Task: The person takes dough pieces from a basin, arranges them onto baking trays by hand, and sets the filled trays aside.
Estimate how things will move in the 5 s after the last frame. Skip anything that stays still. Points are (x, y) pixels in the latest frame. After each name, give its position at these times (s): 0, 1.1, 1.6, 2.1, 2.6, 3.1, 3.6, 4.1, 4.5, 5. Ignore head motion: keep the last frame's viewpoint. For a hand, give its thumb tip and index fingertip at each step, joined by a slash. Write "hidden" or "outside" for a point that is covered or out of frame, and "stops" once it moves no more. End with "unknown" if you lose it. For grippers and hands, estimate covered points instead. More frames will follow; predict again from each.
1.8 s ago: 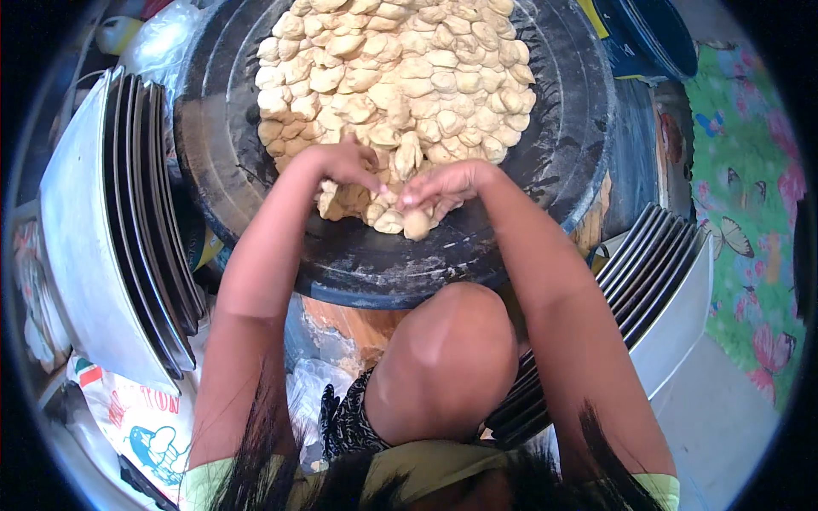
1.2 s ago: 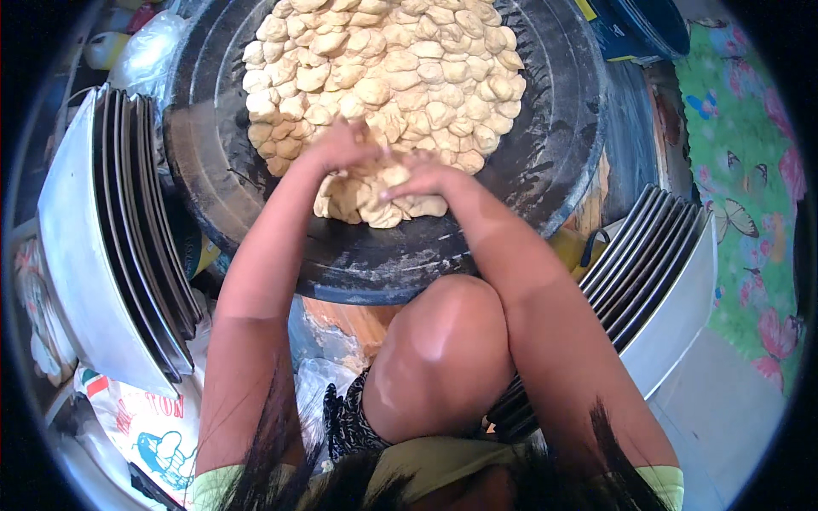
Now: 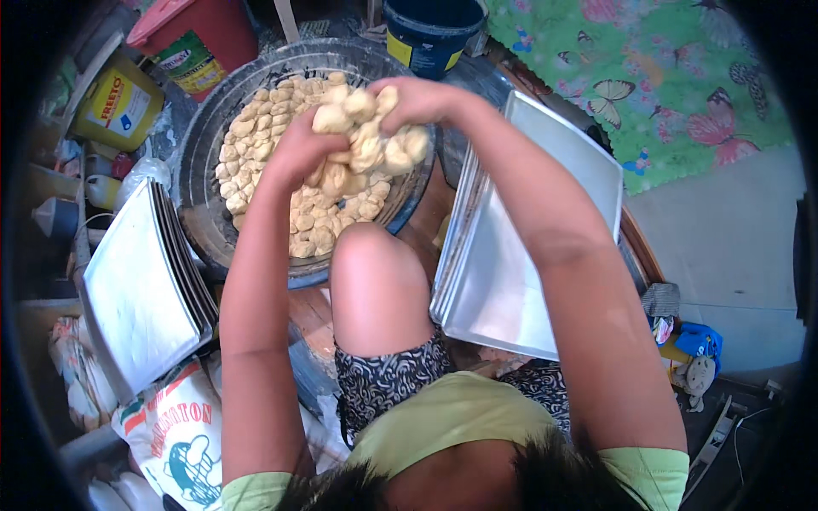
bunch of dough pieces: (364, 138) (515, 251) stops
dough piece: hidden (517, 190) (524, 118) stops
dough piece: hidden hidden hidden (544, 134) (538, 130) (532, 126) (544, 135) (539, 133) (547, 134) (561, 139)
dough piece: hidden (529, 154) (548, 135) (562, 142) (564, 152) (567, 161) (561, 147) (561, 150) (567, 146) (581, 153)
dough piece: hidden hidden (538, 193) (571, 156) (579, 172) (588, 165) stops
left hand: (346, 140)/(345, 112) (508, 190)/(513, 170) (517, 109)/(516, 93) (550, 140)/(558, 124) (560, 151)/(568, 146) (564, 158)/(574, 151) (542, 136)/(550, 123) (532, 123)/(529, 99) (532, 141)/(540, 120) (520, 124)/(527, 103)
right hand: (382, 132)/(362, 105) (530, 154)/(543, 123) (539, 176)/(545, 161) (565, 158)/(573, 148) (580, 173)/(588, 155) (590, 167)/(596, 157) (562, 154)/(571, 138) (583, 163)/(588, 155) (558, 152)/(566, 138) (585, 166)/(599, 150)

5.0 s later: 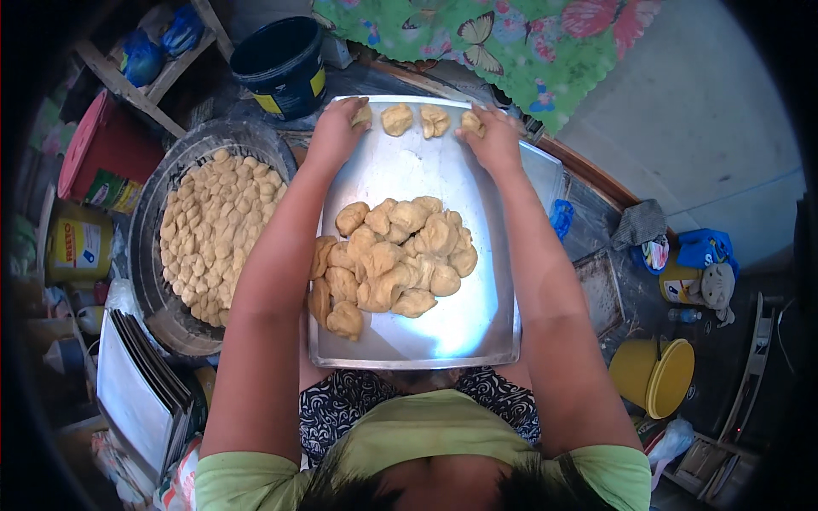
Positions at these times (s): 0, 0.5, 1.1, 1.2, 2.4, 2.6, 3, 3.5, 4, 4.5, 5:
bunch of dough pieces: (399, 258) (399, 258) (399, 258) (399, 258) (399, 258) (399, 258) (399, 258) (403, 279) (410, 275) stops
dough piece: (351, 217) (346, 187) (389, 146) (393, 148) (392, 157) stops
dough piece: hidden (410, 184) (430, 155) stops
dough piece: hidden hidden hidden hidden hidden hidden hidden hidden (462, 202) (426, 226) (453, 201)
left hand: (368, 123)/(367, 97) (357, 188)/(352, 169) (386, 154)/(378, 132) (390, 157)/(381, 138) (363, 123)/(359, 100) (366, 127)/(361, 103) (361, 159)/(351, 133) (373, 239)/(379, 212) (350, 209)/(352, 174) (370, 194)/(371, 164) (430, 199)/(434, 177)
right hand: (465, 127)/(477, 102) (405, 171)/(400, 163) (422, 153)/(436, 139) (423, 150)/(438, 135) (466, 125)/(473, 108) (468, 130)/(474, 112) (463, 173)/(467, 153) (445, 230)/(439, 217) (442, 193)/(449, 167) (429, 219)/(437, 197) (477, 196)/(484, 182)

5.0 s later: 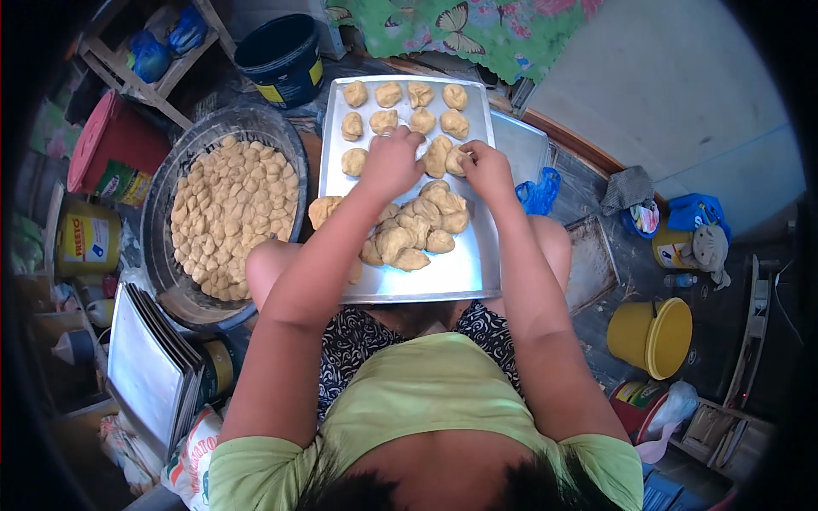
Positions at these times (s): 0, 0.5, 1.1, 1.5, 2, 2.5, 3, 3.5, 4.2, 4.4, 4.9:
bunch of dough pieces: (412, 230) (412, 230) (410, 249) (407, 263) (407, 263) (407, 263) (407, 263) (402, 266) (413, 252) (412, 236) (201, 214)
dough piece: hidden hidden hidden hidden hidden (358, 211) (357, 193) stops
dough piece: hidden hidden hidden (439, 193) (421, 192) (413, 202) (428, 193) stops
left hand: (419, 159)/(421, 141) (369, 162)/(369, 139) (391, 230)/(389, 219) (392, 188)/(384, 181) (389, 194)/(386, 174) (358, 207)/(352, 192) (359, 194)/(347, 178) (350, 244)/(332, 207) (402, 270)/(407, 241) (398, 252)/(398, 221) (219, 222)/(187, 190)
right hand: (461, 156)/(467, 145) (445, 165)/(445, 138) (444, 224)/(446, 208) (456, 205)/(456, 187) (434, 177)/(447, 176) (459, 196)/(473, 182) (421, 200)/(426, 177) (418, 286)/(420, 231) (421, 270)/(416, 234) (408, 252)/(412, 218) (304, 208)/(286, 173)

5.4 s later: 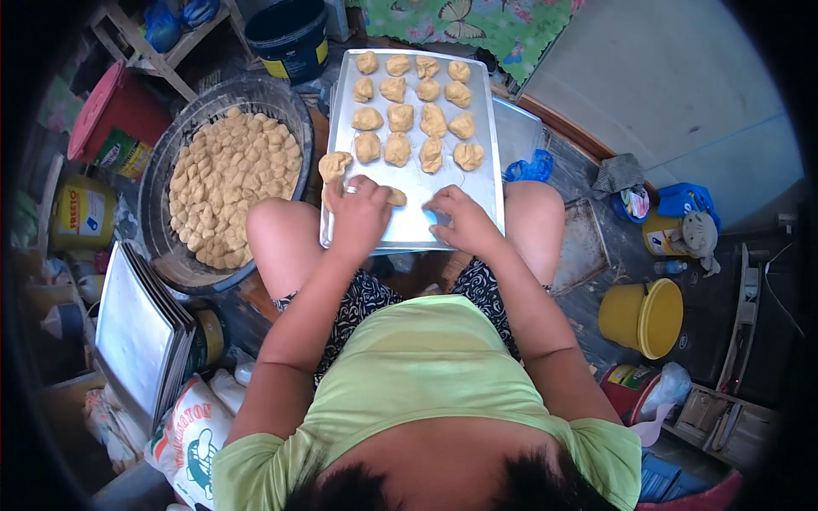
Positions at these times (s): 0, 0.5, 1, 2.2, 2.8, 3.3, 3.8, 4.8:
dough piece: (367, 147) (367, 147) (367, 147) (367, 147) (367, 147) (360, 157) stops
dough piece: (335, 165) (335, 165) (332, 166) hidden (359, 194) stops
dough piece: (329, 197) (329, 197) (334, 195) (399, 198) (400, 200) (400, 202) stops
dough piece: (394, 197) (429, 197) (436, 198) stops
dough piece: (441, 215) (474, 195) (466, 198) (462, 199) (458, 209) (461, 207) (461, 207) (468, 204)
left hand: (388, 205)/(384, 193) (423, 209)/(425, 191) (331, 168)/(326, 161) (397, 210)/(399, 185) (417, 203)/(414, 183) (359, 167)/(359, 145) (370, 136)/(368, 121) (339, 130)/(332, 124)
right hand: (438, 222)/(435, 199) (474, 211)/(472, 183) (342, 204)/(347, 179) (451, 215)/(453, 186) (455, 203)/(462, 191) (453, 170)/(459, 151) (418, 172)/(421, 138) (482, 107)/(489, 110)

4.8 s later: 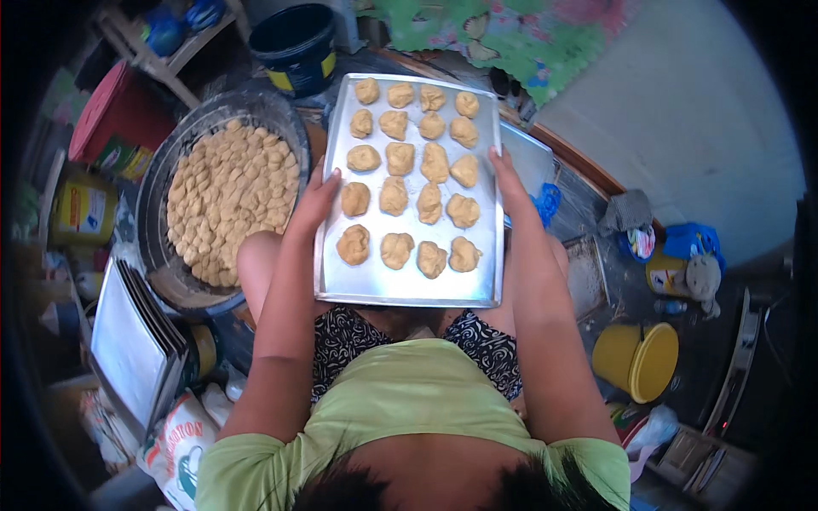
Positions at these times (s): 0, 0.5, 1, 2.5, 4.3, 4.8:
metal baking tray: (412, 189) (439, 187) (470, 177) (428, 187) hidden (411, 190)
metal baking tray: (529, 160) hidden hidden hidden (523, 161) (660, 182)
dough piece: (367, 91) (390, 87) (410, 79) (373, 92) hidden (364, 95)
dough piece: (400, 95) (422, 91) (441, 86) (403, 97) hidden (396, 98)
dough piece: (432, 98) (444, 98) (455, 95) (421, 101) hidden (429, 101)
dough piece: (467, 103) (478, 104) (485, 101) (454, 105) hidden (462, 105)
dough piece: (362, 123) (398, 119) (426, 110) (382, 124) hidden (360, 127)
dough piece: (394, 124) (425, 121) (446, 114) (406, 126) hidden (391, 127)
dough piece: (431, 125) (459, 125) (479, 119) (438, 128) hidden (429, 128)
dough piece: (464, 132) (482, 133) (494, 130) (457, 134) hidden (461, 133)
dough piece: (363, 158) (412, 155) (450, 147) (396, 159) hidden (362, 161)
dough piece: (400, 158) (435, 156) (461, 151) (413, 160) hidden (399, 160)
dough piece: (435, 162) (472, 162) (495, 158) (453, 164) hidden (433, 163)
dough piece: (465, 170) (496, 173) (514, 169) (472, 174) hidden (464, 171)
dough piece: (355, 198) (416, 198) (462, 193) (401, 202) hidden (356, 202)
dough piece: (394, 195) (442, 195) (474, 189) (420, 199) hidden (393, 198)
dough piece: (429, 202) (472, 203) (497, 200) (454, 205) hidden (429, 204)
dough piece: (463, 211) (502, 213) (519, 213) (481, 215) hidden (463, 212)
dough piece: (353, 244) (404, 248) (446, 245) (380, 251) hidden (356, 247)
dough piece: (396, 249) (457, 254) (493, 252) (438, 256) hidden (398, 251)
dough piece: (431, 259) (470, 263) (501, 263) (435, 263) hidden (431, 261)
dough piece: (464, 254) (509, 256) (534, 255) (486, 258) hidden (464, 256)
left hand: (334, 164)/(329, 154) (340, 175)/(340, 162) (348, 175)/(350, 168) (358, 151)/(356, 141) unknown
right hand: (489, 145)/(497, 145) (508, 157)/(488, 161) (513, 153)/(494, 157) (505, 158)/(486, 161) (536, 186)/(537, 189) (712, 216)/(707, 217)

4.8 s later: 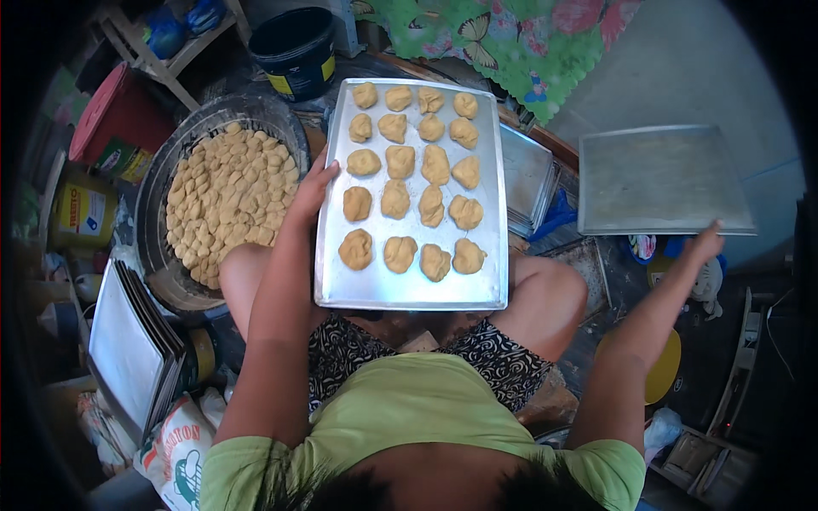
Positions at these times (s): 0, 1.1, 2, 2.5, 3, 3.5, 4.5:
metal baking tray: (413, 192) (424, 313) (408, 306) (408, 306) hidden hidden hidden
metal baking tray: (662, 181) (415, 192) (418, 194) (379, 191) (354, 132) stops
bunch of dough pieces: hidden hidden hidden (249, 269) (262, 273) (276, 268) (289, 263)
left hand: (335, 160)/(334, 143) (330, 152)/(348, 148) (249, 171)/(249, 164) (217, 244)/(199, 253) (243, 255)/(230, 249) (260, 249)/(254, 263) (280, 254)/(267, 242)
right hand: (715, 213)/(709, 216) (503, 127)/(502, 130) (399, 139)/(429, 109) (367, 113)/(392, 64) (254, 172)/(247, 151) (263, 246)/(284, 249) (264, 248)/(288, 243)

